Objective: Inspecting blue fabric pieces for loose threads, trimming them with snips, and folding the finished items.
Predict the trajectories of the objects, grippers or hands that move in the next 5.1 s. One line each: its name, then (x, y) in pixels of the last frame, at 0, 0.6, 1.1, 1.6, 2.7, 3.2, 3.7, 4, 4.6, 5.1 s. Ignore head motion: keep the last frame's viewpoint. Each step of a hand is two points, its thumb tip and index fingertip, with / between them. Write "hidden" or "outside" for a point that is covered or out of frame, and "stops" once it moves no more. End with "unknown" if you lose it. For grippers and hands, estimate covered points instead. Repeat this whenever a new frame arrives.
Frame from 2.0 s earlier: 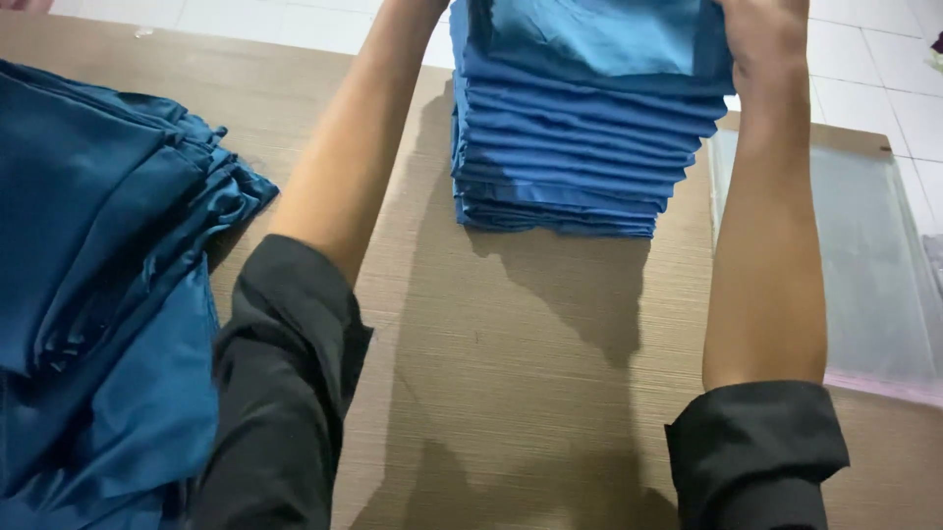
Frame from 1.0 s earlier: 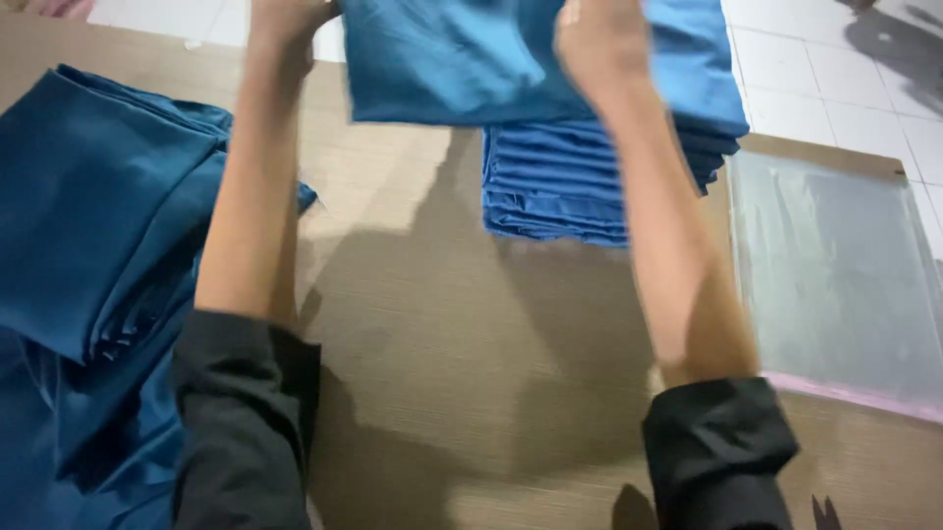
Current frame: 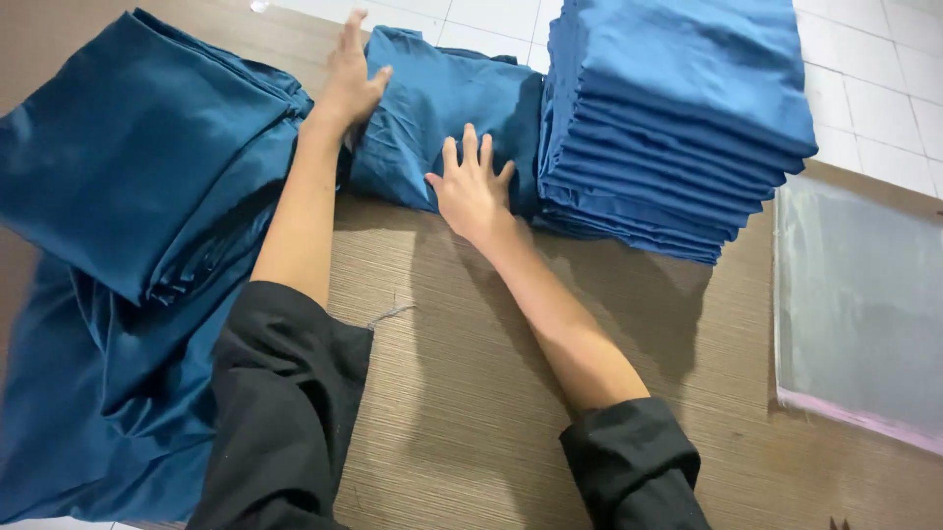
folded teal satin piece: (442, 125) (437, 126) (454, 169) stops
teal satin garment with pocket: (133, 147) (133, 147) (133, 147) (119, 143) (204, 128) (237, 150) (589, 354) (605, 328) (629, 324) (647, 341)
blue-handled thread snips: (840, 524) hidden hidden hidden hidden (843, 502) (852, 480) outside (585, 456) (791, 476)
left hand: (390, 66)/(371, 12) (400, 87)/(386, 69) (403, 30)/outside (271, 197)/(208, 138) (65, 223)/(98, 191) (328, 264)/(306, 264) (616, 274)/(597, 275) (496, 259)/(488, 258) (481, 298)/(477, 286) (509, 349)/(511, 316)
right hand: (431, 173)/(454, 140) (434, 161)/(464, 128) (426, 239)/(423, 208) (770, 495)/(793, 458) unknown

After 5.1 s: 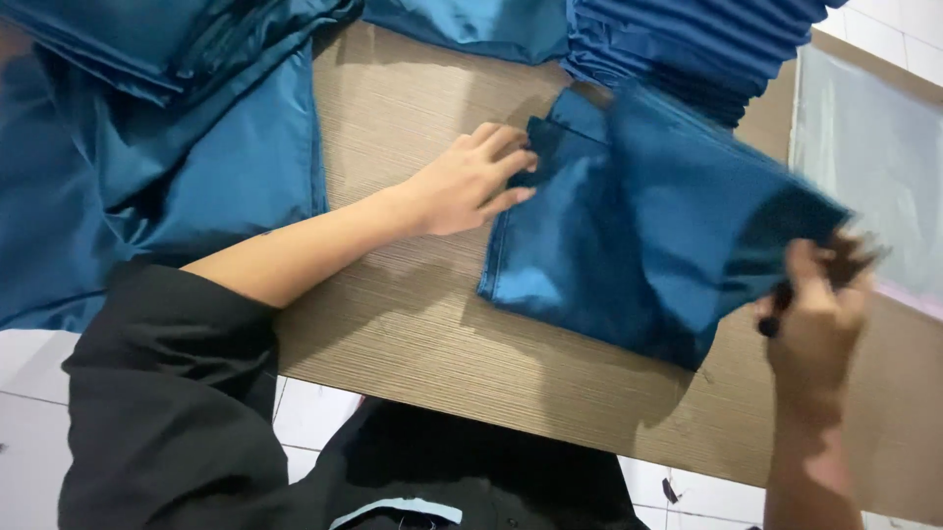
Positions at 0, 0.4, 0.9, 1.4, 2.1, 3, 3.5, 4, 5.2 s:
teal satin garment with pocket: (648, 228) (712, 273) (725, 274) (715, 314) (663, 287) (703, 314) (698, 301) (699, 278) (663, 261)
blue-handled thread snips: (810, 287) outside (901, 403) (848, 362) (558, 270) (512, 396) (605, 370) (576, 337) (560, 304)
left hand: (528, 194)/(531, 163) (530, 202)/(534, 174) (586, 148)/(611, 114) (509, 194)/(533, 182) (473, 197)/(496, 185) (518, 208)/(525, 195) (532, 209)/(522, 177) (479, 294)/(497, 252) (478, 269)/(482, 266)
right hand: (797, 247)/(804, 260) outside (876, 392)/(909, 401) (816, 335)/(831, 321) (534, 269)/(529, 248) (499, 405)/(486, 364) (584, 368)/(583, 350) (576, 330)/(556, 305) (534, 308)/(533, 284)

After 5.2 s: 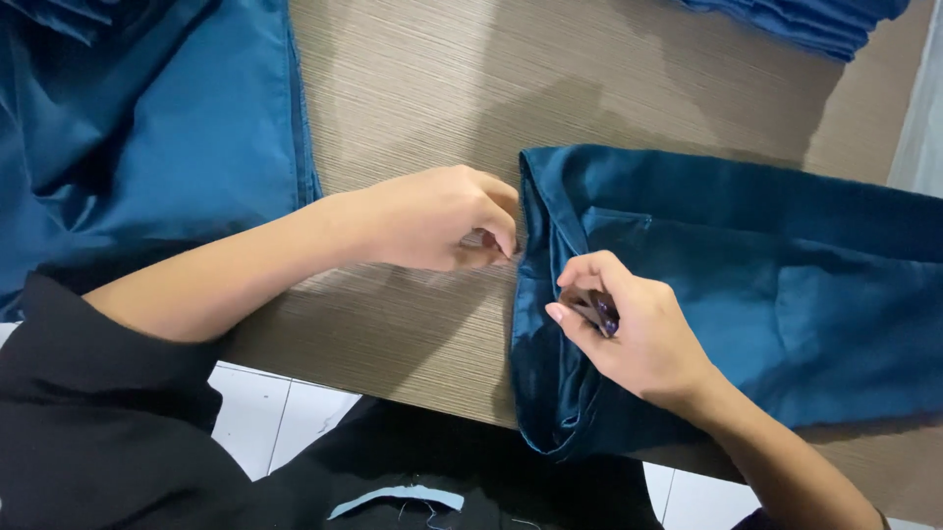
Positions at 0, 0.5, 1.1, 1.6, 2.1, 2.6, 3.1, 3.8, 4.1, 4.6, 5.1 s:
teal satin garment with pocket: (751, 294) (765, 306) (776, 312) (777, 313) (781, 326) (807, 348) (815, 336) (771, 310) (766, 311) (788, 317) (789, 324)
blue-handled thread snips: (595, 309) (589, 307) (544, 289) (553, 283) (557, 443) (685, 468) (808, 483) (568, 395) (578, 398) (578, 384) (585, 380)
left hand: (496, 261)/(501, 258) (496, 266)/(503, 270) (511, 268)/(524, 274) (512, 211)/(520, 226) (507, 206)/(537, 207) (602, 200)/(583, 191) (662, 196)/(641, 182) (644, 197)/(632, 185) (661, 202)/(651, 187) (591, 319)/(614, 296) (572, 317)/(577, 309)
right hand: (562, 309)/(563, 283) (565, 317)/(562, 291) (553, 310)/(550, 282) (558, 305)/(559, 276) (543, 467)/(545, 407) (681, 462)/(674, 440) (762, 456)/(747, 427) (573, 385)/(566, 361) (571, 378)/(580, 366) (585, 390)/(568, 353) (588, 394)/(567, 358)

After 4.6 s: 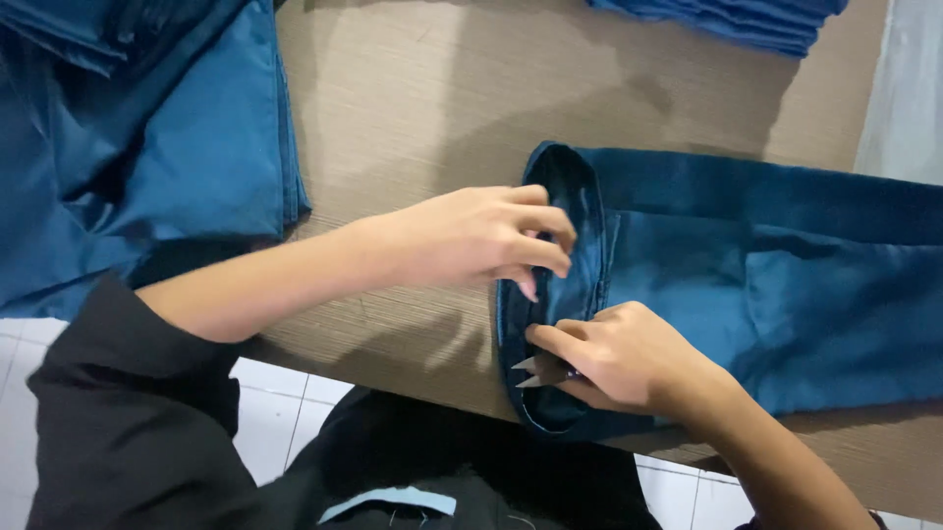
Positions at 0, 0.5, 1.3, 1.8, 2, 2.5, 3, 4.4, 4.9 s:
teal satin garment with pocket: (729, 287) (736, 296) (727, 297) (731, 304) (732, 304) (736, 310) (738, 311) (729, 308) (735, 314)
blue-handled thread snips: (548, 370) (555, 366) (561, 340) (561, 277) (553, 274) (550, 273) (545, 274) (572, 167) (569, 166)
left hand: (543, 297)/(561, 273) (533, 301)/(534, 291) (534, 260)/(527, 250) (536, 251)/(533, 247) (540, 258)/(536, 251) (539, 253)/(529, 248) (538, 246)/(527, 244) (509, 146)/(518, 145) (530, 173)/(514, 190)
right hand: (555, 376)/(537, 341) (558, 379)/(537, 345) (541, 361)/(531, 317) (564, 297)/(568, 271) (558, 294)/(564, 269) (558, 292)/(561, 272) (557, 294)/(557, 277) (548, 167)/(554, 157) (546, 161)/(559, 163)

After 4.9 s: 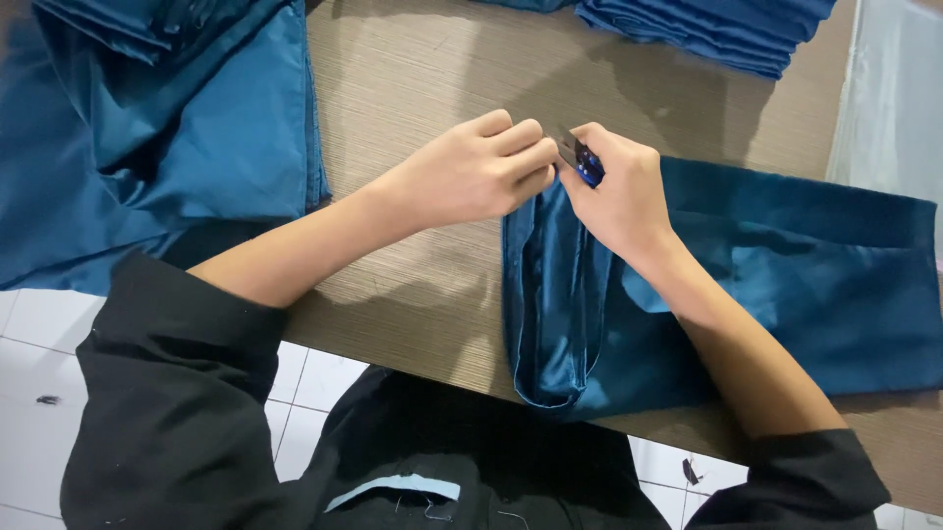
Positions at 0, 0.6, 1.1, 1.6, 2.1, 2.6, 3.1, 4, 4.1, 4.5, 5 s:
blue-handled thread snips: (578, 156) (563, 182) (584, 157) (608, 144) (594, 192) (577, 195) (563, 186) (558, 186) stops
left hand: (545, 156)/(530, 172) (520, 139)/(527, 148) (524, 150)/(527, 160) (530, 163)/(528, 170) (516, 128)/(513, 141) (514, 174)/(518, 167) (534, 166)/(534, 160) (533, 165)/(531, 160) stops
right hand: (557, 152)/(569, 153) (544, 176)/(557, 151) (576, 168)/(581, 146) (592, 147)/(589, 135) (581, 196)/(576, 171) (569, 212)/(573, 172) (563, 209)/(567, 172) (564, 206)/(559, 177) (565, 205)/(560, 175) (562, 209)/(557, 177) (563, 212)/(559, 184)

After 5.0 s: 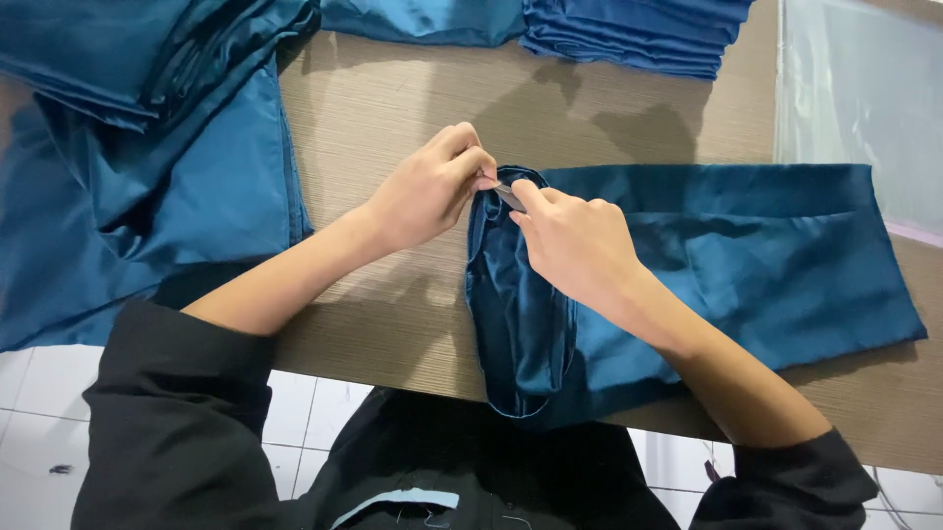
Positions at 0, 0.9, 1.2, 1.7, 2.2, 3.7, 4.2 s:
teal satin garment with pocket: (685, 280) (681, 272) (673, 271) (660, 270) (664, 267) (663, 244) (677, 248)
blue-handled thread snips: (510, 197) (527, 286) (552, 285) (599, 258) (570, 289) (589, 338) (562, 328)
left hand: (487, 178)/(482, 177) (479, 191)/(490, 171) (492, 219)/(498, 193) (492, 202)/(508, 180) (487, 200)/(503, 180) (540, 311)/(536, 312) (543, 312)/(543, 313)
right hand: (523, 218)/(516, 194) (515, 293)/(512, 266) (538, 299)/(564, 280) (584, 271)/(609, 257) (575, 302)/(562, 277) (597, 362)/(590, 350) (575, 344)/(596, 344)

